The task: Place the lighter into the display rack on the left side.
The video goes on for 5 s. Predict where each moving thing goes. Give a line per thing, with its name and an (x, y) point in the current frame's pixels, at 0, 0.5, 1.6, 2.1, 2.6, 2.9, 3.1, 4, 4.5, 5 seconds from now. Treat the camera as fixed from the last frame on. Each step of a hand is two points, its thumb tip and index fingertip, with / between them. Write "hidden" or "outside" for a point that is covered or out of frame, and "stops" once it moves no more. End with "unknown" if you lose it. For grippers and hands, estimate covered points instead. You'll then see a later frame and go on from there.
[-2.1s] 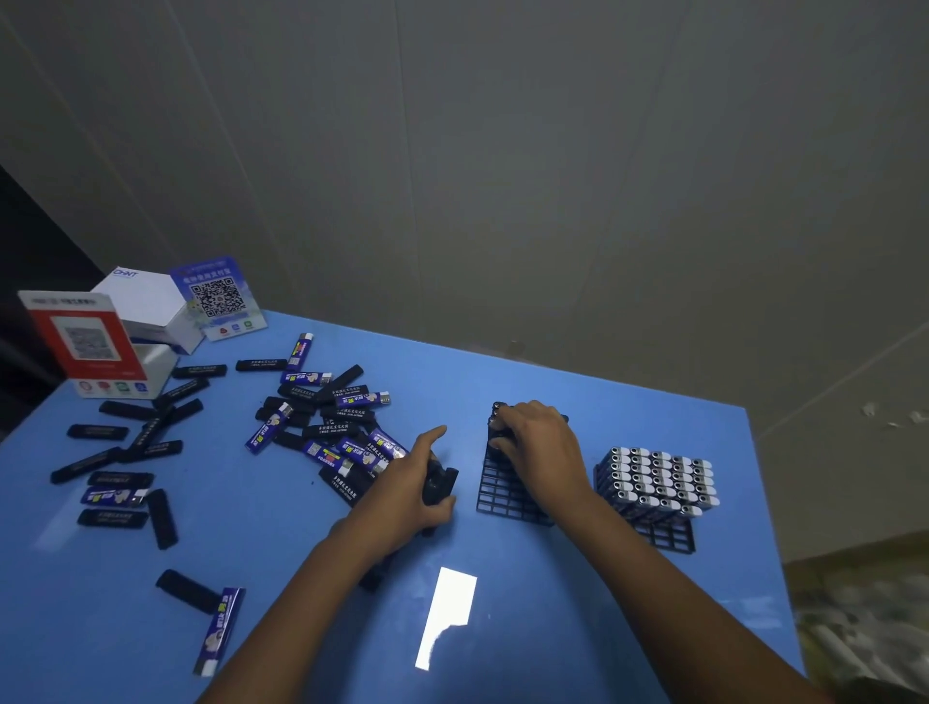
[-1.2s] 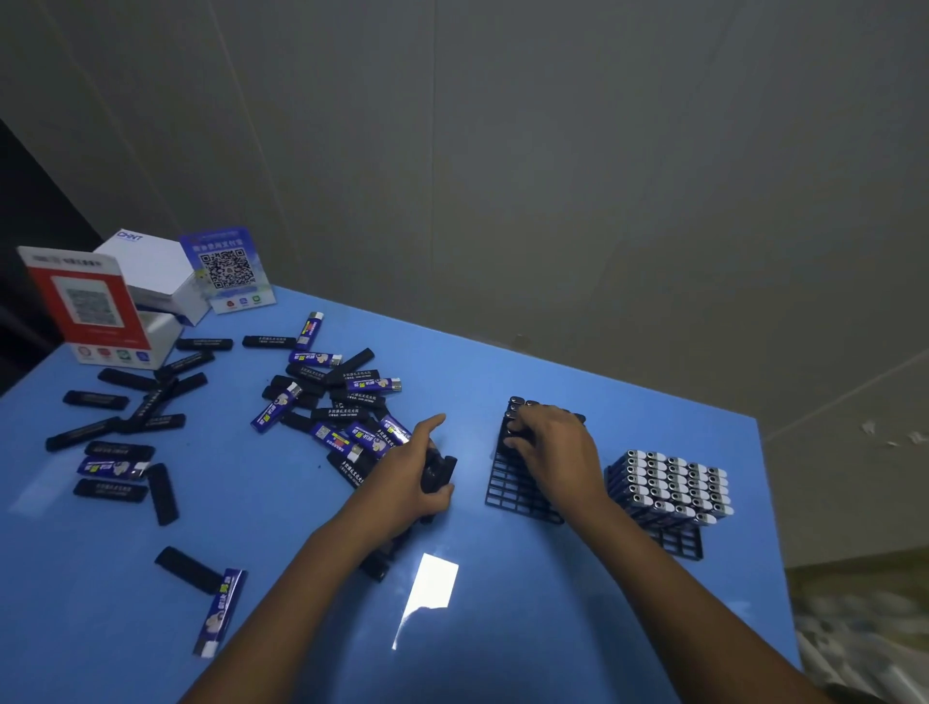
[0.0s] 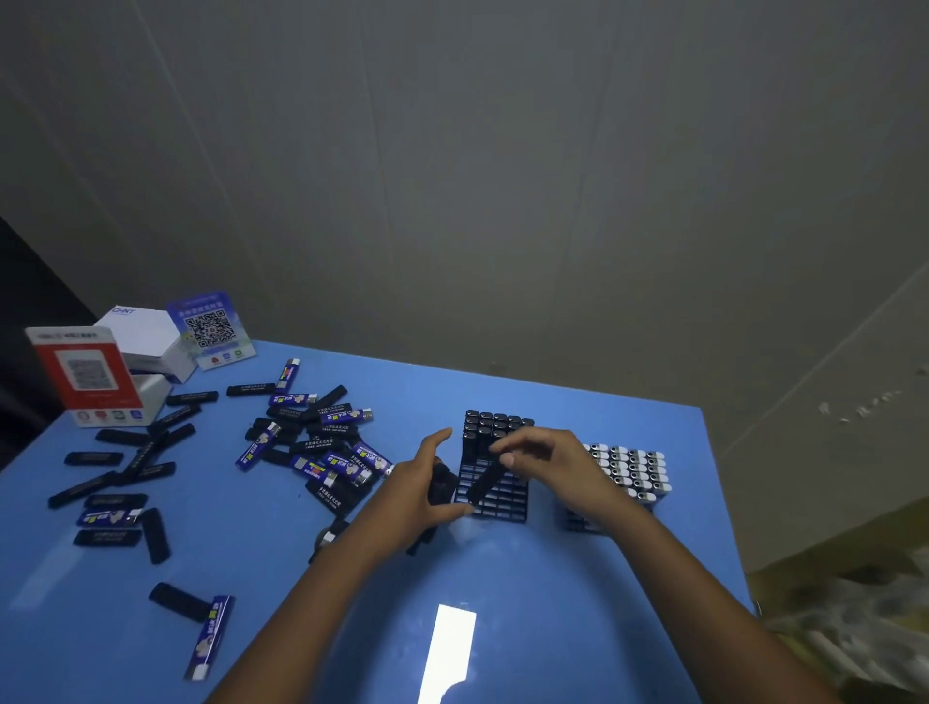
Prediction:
bunch of black lighters: (441, 483) (422, 483) (418, 474) (413, 474) (414, 474) (414, 475) (413, 474) (455, 487) (429, 492) (421, 485)
black lighter: (486, 480) (491, 442) (485, 439) (484, 437) (484, 435) (486, 435) (484, 438) hidden hidden hidden
black lighter: hidden hidden hidden hidden hidden hidden hidden (471, 491) (521, 449) (506, 436)
left hand: (474, 504)/(453, 422) (454, 502)/(430, 423) (445, 487)/(425, 420) (440, 487)/(420, 422) (440, 487)/(421, 421) (441, 489)/(421, 421) (442, 489)/(420, 420) (497, 522)/(479, 437) (472, 529)/(454, 444) (463, 513)/(447, 440)
right hand: (501, 458)/(493, 449) (508, 454)/(511, 439) (483, 441)/(499, 431) (482, 437)/(504, 439) (476, 436)/(496, 436) (479, 439)/(493, 435) (482, 446)/(494, 433) (481, 477)/(480, 458) (538, 469)/(539, 461) (509, 464)/(501, 404)

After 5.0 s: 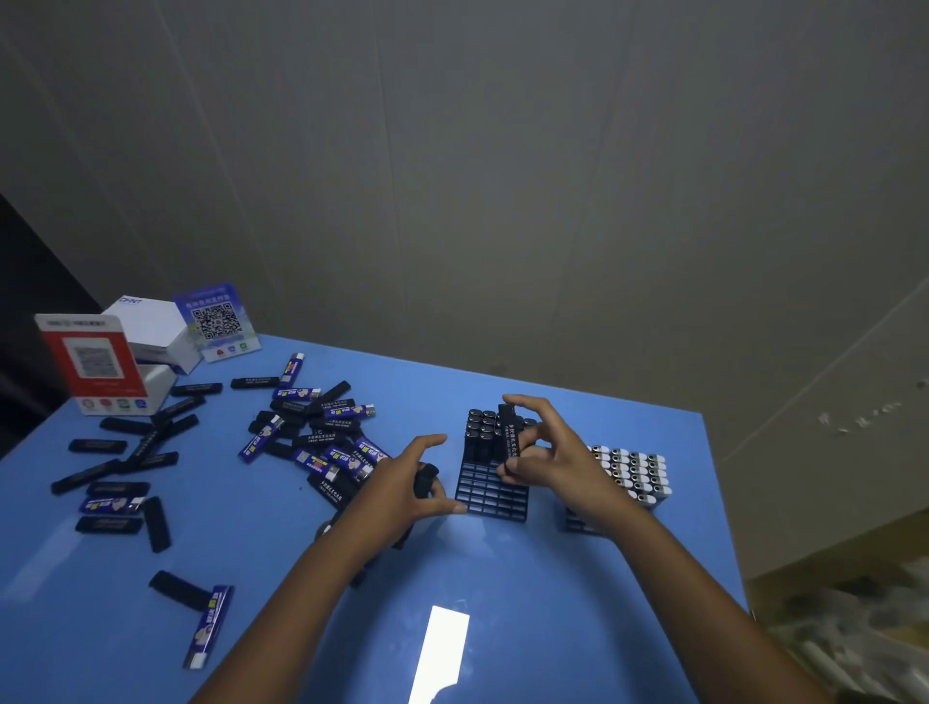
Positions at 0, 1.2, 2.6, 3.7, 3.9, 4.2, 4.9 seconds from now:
bunch of black lighters: (424, 480) (428, 474) (442, 485) (435, 474) stops
black lighter: hidden hidden (452, 476) (514, 414) (523, 417) (520, 432) (519, 443)
left hand: (465, 509)/(450, 436) (465, 494)/(451, 436) (475, 500)/(476, 443) (476, 482)/(460, 422) (479, 484)/(461, 424) stops
right hand: (512, 461)/(506, 402) (505, 451)/(506, 442) (467, 467)/(467, 463) (532, 435)/(536, 432) (526, 444)/(525, 408) (521, 446)/(520, 409) (522, 454)/(525, 444)

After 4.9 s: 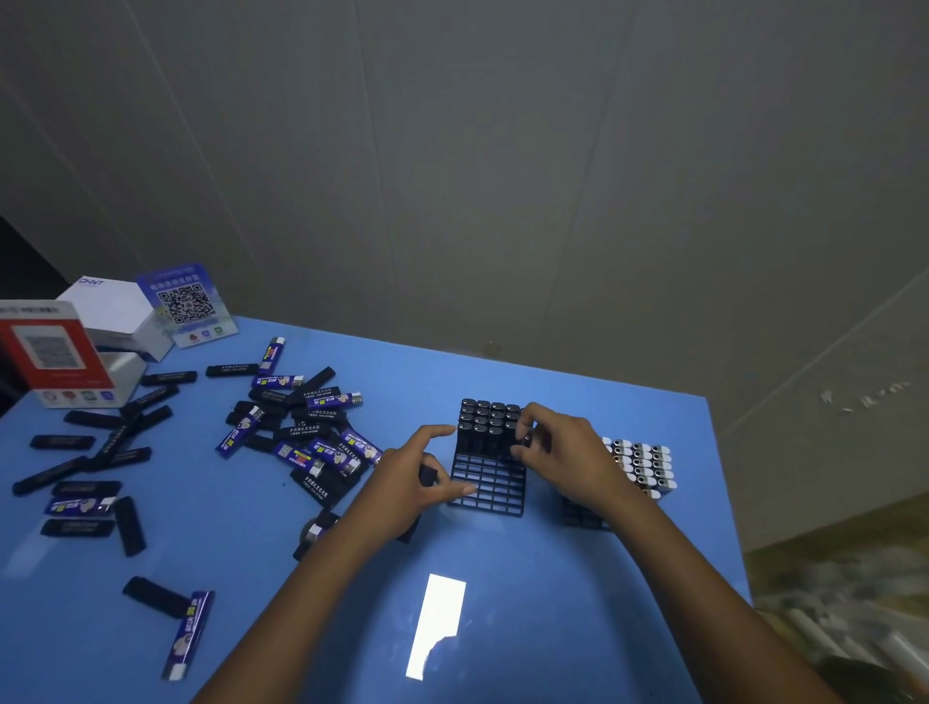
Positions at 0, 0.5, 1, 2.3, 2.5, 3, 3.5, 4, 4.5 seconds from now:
black lighter: hidden hidden hidden (495, 442) (514, 420) (536, 449) (535, 449) (532, 436) (528, 434)
left hand: (475, 485)/(457, 425) (472, 483)/(454, 426) (474, 489)/(454, 423) (478, 502)/(452, 429) (473, 491)/(447, 424) (474, 491)/(454, 430) (475, 482)/(455, 424) (472, 476)/(454, 422) (463, 469)/(448, 420)
right hand: (519, 449)/(523, 440) (523, 439)/(525, 432) (518, 437)/(515, 436) (530, 434)/(517, 429) (534, 440)/(540, 436) (540, 446)/(546, 426) (537, 457)/(541, 450) (540, 441)/(535, 430) (541, 443)/(536, 439)

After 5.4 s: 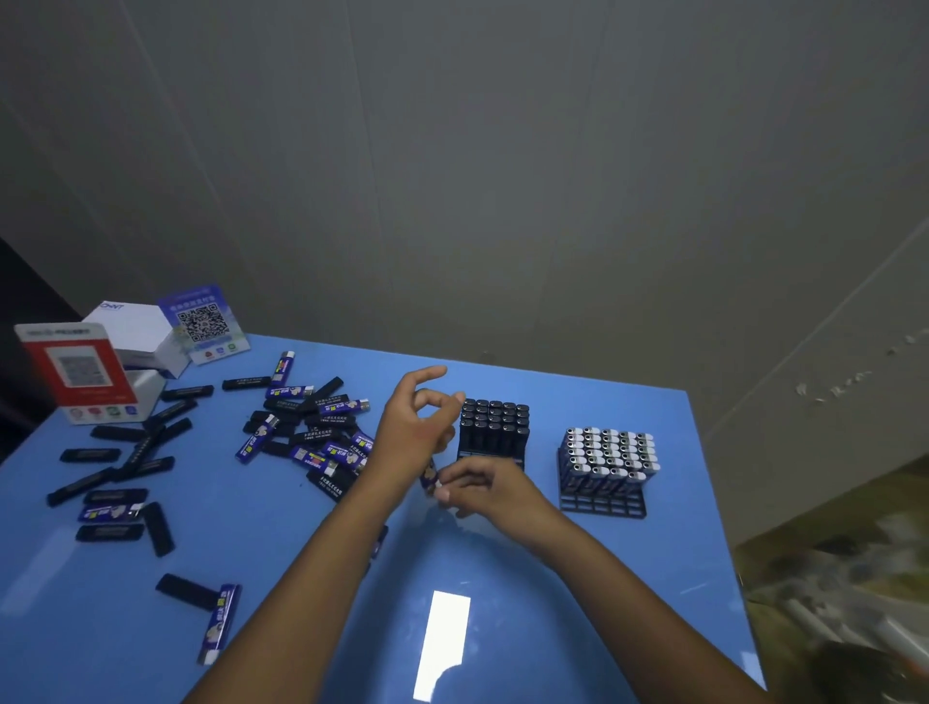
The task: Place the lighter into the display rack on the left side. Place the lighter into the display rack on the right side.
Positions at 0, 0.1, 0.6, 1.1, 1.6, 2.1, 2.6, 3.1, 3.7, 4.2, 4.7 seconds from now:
blue lighter with white cap: (431, 482) (433, 485) (494, 486) (595, 507) (671, 492) (661, 488) (652, 486) (630, 498) hidden hidden hidden
left hand: (460, 392)/(447, 370) (463, 395)/(452, 372) (468, 462)/(460, 412) (545, 498)/(517, 416) (584, 519)/(548, 443) (589, 512)/(555, 442) (578, 512)/(545, 446) (531, 530)/(498, 456) (263, 649)/(217, 552) (266, 561)/(230, 478) (309, 506)/(306, 425)
right hand: (437, 491)/(437, 485) (435, 493)/(437, 490) (514, 502)/(519, 500) (610, 501)/(616, 494) (669, 501)/(680, 492) (671, 489)/(674, 491) (664, 486)/(671, 489) (623, 494)/(627, 458) (375, 589)/(403, 487) (363, 499)/(370, 420) (393, 465)/(404, 402)

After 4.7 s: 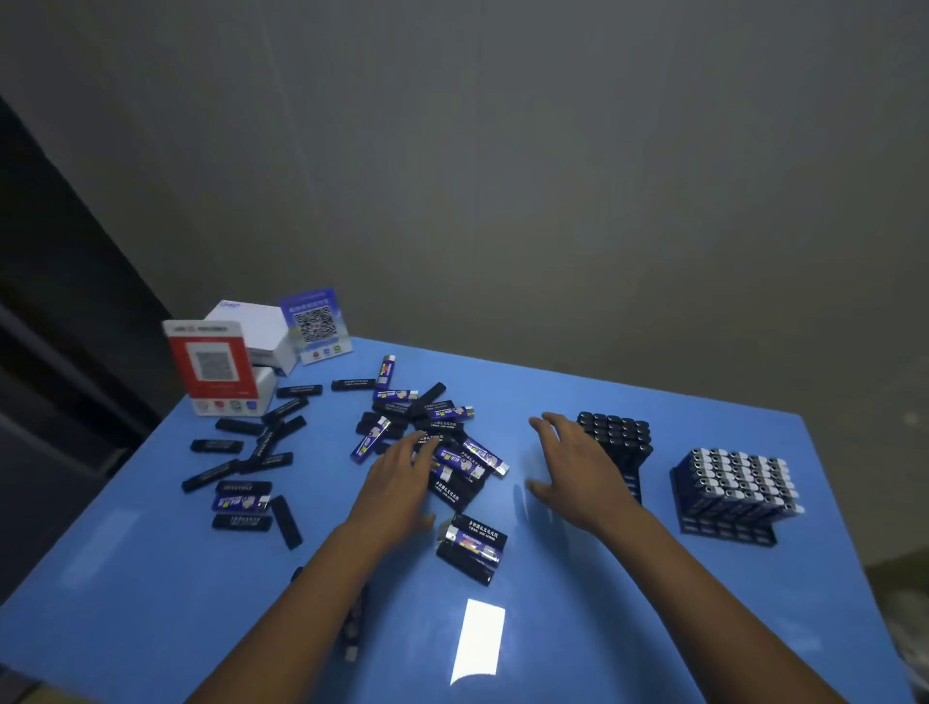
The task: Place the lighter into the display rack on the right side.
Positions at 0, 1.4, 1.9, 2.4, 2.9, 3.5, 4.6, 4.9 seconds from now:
bunch of blue and black lighters: (464, 463) (486, 459) (499, 456) (508, 456) (524, 471) (525, 479) (498, 445) (528, 463)
blue lighter with white cap: hidden hidden hidden hidden hidden hidden (504, 434) (532, 453)
blue lighter with white cap: hidden (477, 471) (409, 502) (420, 505) stops
black lighter with white lettering: hidden hidden hidden hidden (491, 430) (509, 424) stops
left hand: (439, 512)/(433, 430) (445, 492)/(471, 418) (452, 486)/(470, 426) (487, 499)/(515, 411) (498, 496)/(542, 433) (504, 487)/(531, 454) (502, 465)/(510, 421) (534, 485)/(544, 425)
right hand: (526, 475)/(533, 413) (509, 445)/(525, 404) (515, 443)/(532, 406) (535, 444)/(549, 401) (552, 444)/(562, 403) (563, 449)/(571, 410) (589, 482)/(602, 438) (613, 481)/(626, 442)

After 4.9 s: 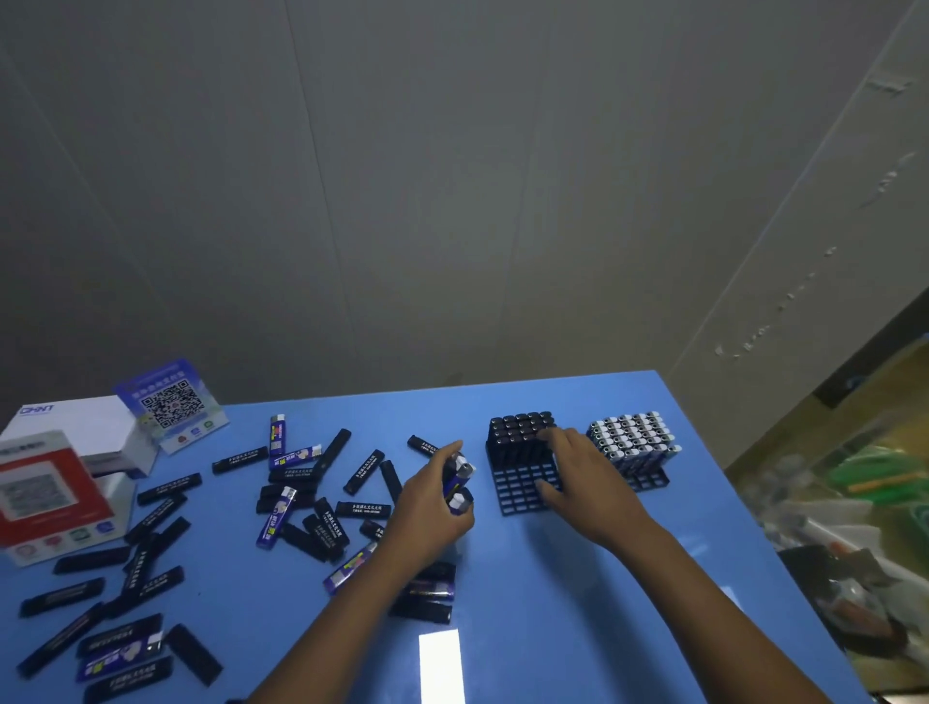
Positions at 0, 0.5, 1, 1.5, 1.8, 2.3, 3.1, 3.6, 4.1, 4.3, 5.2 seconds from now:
bunch of blue and black lighters: (457, 485) (574, 505) (608, 537) (588, 535) (590, 515) (594, 502) (612, 502) (636, 497) (626, 501) (619, 500) (610, 503)
blue lighter with white cap: (459, 475) (577, 491) (616, 517) (632, 472) (646, 461) (628, 467) (641, 467) stops
blue lighter with metal top: hidden hidden hidden (592, 522) (592, 503) (593, 490) (611, 489) (642, 482) (642, 479) (656, 468) (643, 465)
left hand: (469, 505)/(463, 443) (585, 533)/(564, 447) (617, 552)/(593, 460) (594, 551)/(576, 462) (600, 530)/(576, 451) (610, 509)/(573, 445) (630, 511)/(592, 446) (655, 512)/(621, 441) (644, 513)/(614, 447) (636, 511)/(607, 451) (653, 512)/(593, 452)
right hand: (537, 477)/(539, 437) (609, 469)/(609, 469) (621, 501)/(619, 505) (657, 453)/(653, 453) (654, 457)/(652, 453) (637, 460)/(630, 460) (639, 469)/(633, 463) (655, 482)/(657, 470) (668, 466)/(670, 455) (674, 454)/(677, 442) (654, 461)/(656, 452)

